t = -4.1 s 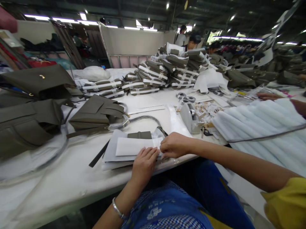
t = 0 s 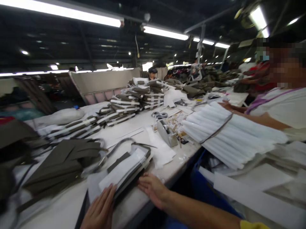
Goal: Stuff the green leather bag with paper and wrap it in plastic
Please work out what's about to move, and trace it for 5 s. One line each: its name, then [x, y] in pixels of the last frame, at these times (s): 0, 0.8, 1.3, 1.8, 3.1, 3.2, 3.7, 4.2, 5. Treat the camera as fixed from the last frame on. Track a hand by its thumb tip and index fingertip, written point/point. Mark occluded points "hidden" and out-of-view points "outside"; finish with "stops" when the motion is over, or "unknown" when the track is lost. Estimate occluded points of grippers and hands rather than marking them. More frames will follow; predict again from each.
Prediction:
green leather bag wrapped in white foam: [120, 173] [117, 173] [116, 171] [113, 169] [131, 179] [130, 179] [131, 178] [137, 175] [138, 175]
left hand: [110, 205]/[113, 189] [108, 202]/[102, 190] [109, 200]/[101, 189] [106, 198]/[96, 187] [130, 207]/[134, 196] [130, 208]/[135, 196] [132, 208]/[136, 195] [132, 209]/[131, 200] [133, 209]/[132, 197]
right hand: [140, 183]/[143, 177] [156, 158]/[154, 153] [152, 172]/[149, 175] [131, 199]/[130, 175] [109, 165]/[111, 165] [106, 165]/[108, 165] [104, 172]/[105, 173] [129, 195]/[120, 203] [121, 181]/[118, 179]

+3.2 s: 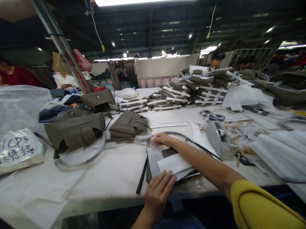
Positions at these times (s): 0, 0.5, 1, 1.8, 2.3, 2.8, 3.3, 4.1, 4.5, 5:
green leather bag wrapped in white foam: [172, 162] [173, 162] [179, 163] [178, 163] [180, 164] [179, 162] [182, 162] [181, 161] [179, 161] [178, 160]
left hand: [169, 185]/[176, 179] [171, 185]/[177, 178] [170, 186]/[171, 179] [170, 187]/[172, 177] [170, 186]/[173, 176] [169, 182]/[171, 170] [173, 182]/[177, 172] [168, 179]/[173, 170] [168, 179]/[171, 173] [166, 179]/[169, 174]
right hand: [151, 140]/[153, 141] [156, 145]/[154, 146] [171, 174]/[163, 175] [162, 158]/[159, 155] [166, 162]/[162, 160] [174, 192]/[170, 191] [188, 201]/[182, 202] [182, 187]/[176, 188] [173, 170]/[170, 172] [168, 167]/[170, 165]

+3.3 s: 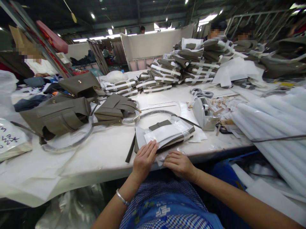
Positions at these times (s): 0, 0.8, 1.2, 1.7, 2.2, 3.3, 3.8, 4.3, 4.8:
left hand: [155, 153]/[159, 144] [152, 151]/[156, 143] [151, 151]/[154, 146] [150, 151]/[152, 146] [150, 150]/[152, 145] stops
right hand: [167, 165]/[163, 166] [161, 155]/[156, 156] [155, 142]/[152, 144] [152, 141]/[154, 139] [152, 137]/[152, 137] unknown

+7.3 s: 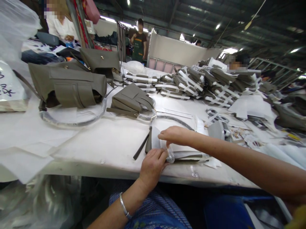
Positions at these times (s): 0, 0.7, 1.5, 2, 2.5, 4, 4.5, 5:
green leather bag wrapped in white foam: [176, 145] [175, 146] [177, 146] [181, 146] [178, 147] hidden [200, 138] [199, 146]
coiled strap in plastic wrap: hidden hidden hidden hidden [236, 125] [217, 109] [219, 113] [231, 109]
left hand: [169, 163]/[168, 154] [168, 162]/[173, 152] [172, 161]/[174, 151] [169, 166]/[177, 157] [162, 135]/[152, 129] unknown
right hand: [167, 146]/[164, 142] [164, 145]/[160, 130] [164, 143]/[160, 131] [177, 130]/[173, 128] [204, 142]/[204, 136] [219, 105]/[221, 107] [216, 115]/[204, 120] [215, 103]/[206, 107]

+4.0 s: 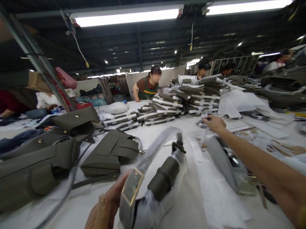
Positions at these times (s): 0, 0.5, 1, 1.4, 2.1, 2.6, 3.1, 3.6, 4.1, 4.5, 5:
coiled strap in plastic wrap: [203, 123] [181, 174] [172, 202] [181, 210] [182, 209] [179, 200] [180, 204] [178, 205] [179, 200] [179, 202] [177, 207]
tan paper strip with white end: hidden hidden hidden hidden hidden hidden hidden hidden hidden [252, 155] [233, 192]
right hand: [202, 120]/[205, 120] [178, 182]/[174, 180] [160, 175]/[158, 177] [199, 193]/[197, 192] [252, 159]/[252, 150] [257, 150]/[251, 148] [240, 153]/[241, 159] [237, 154]/[244, 163] [248, 155]/[252, 164] [267, 141]/[259, 144] [232, 175]/[225, 178]

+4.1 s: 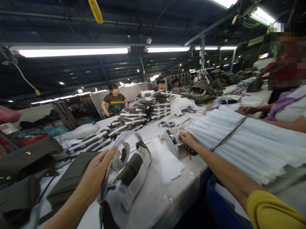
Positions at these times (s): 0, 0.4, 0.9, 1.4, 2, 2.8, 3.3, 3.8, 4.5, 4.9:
green leather bag wrapped in white foam: [127, 180] [126, 181] [126, 187] [127, 184] [127, 183] [125, 174] [125, 165] [123, 162] [120, 183] [123, 188]
tan paper strip with white end: hidden [173, 133] [162, 154] [177, 189] [184, 218] hidden hidden hidden hidden hidden
brown cardboard strip with clear tape: hidden hidden hidden hidden hidden hidden hidden hidden [159, 153] [165, 151]
right hand: [178, 135]/[181, 139] [175, 124]/[174, 127] [159, 145]/[160, 149] [168, 177]/[170, 182] [171, 197]/[170, 204] [162, 137]/[159, 136] unknown

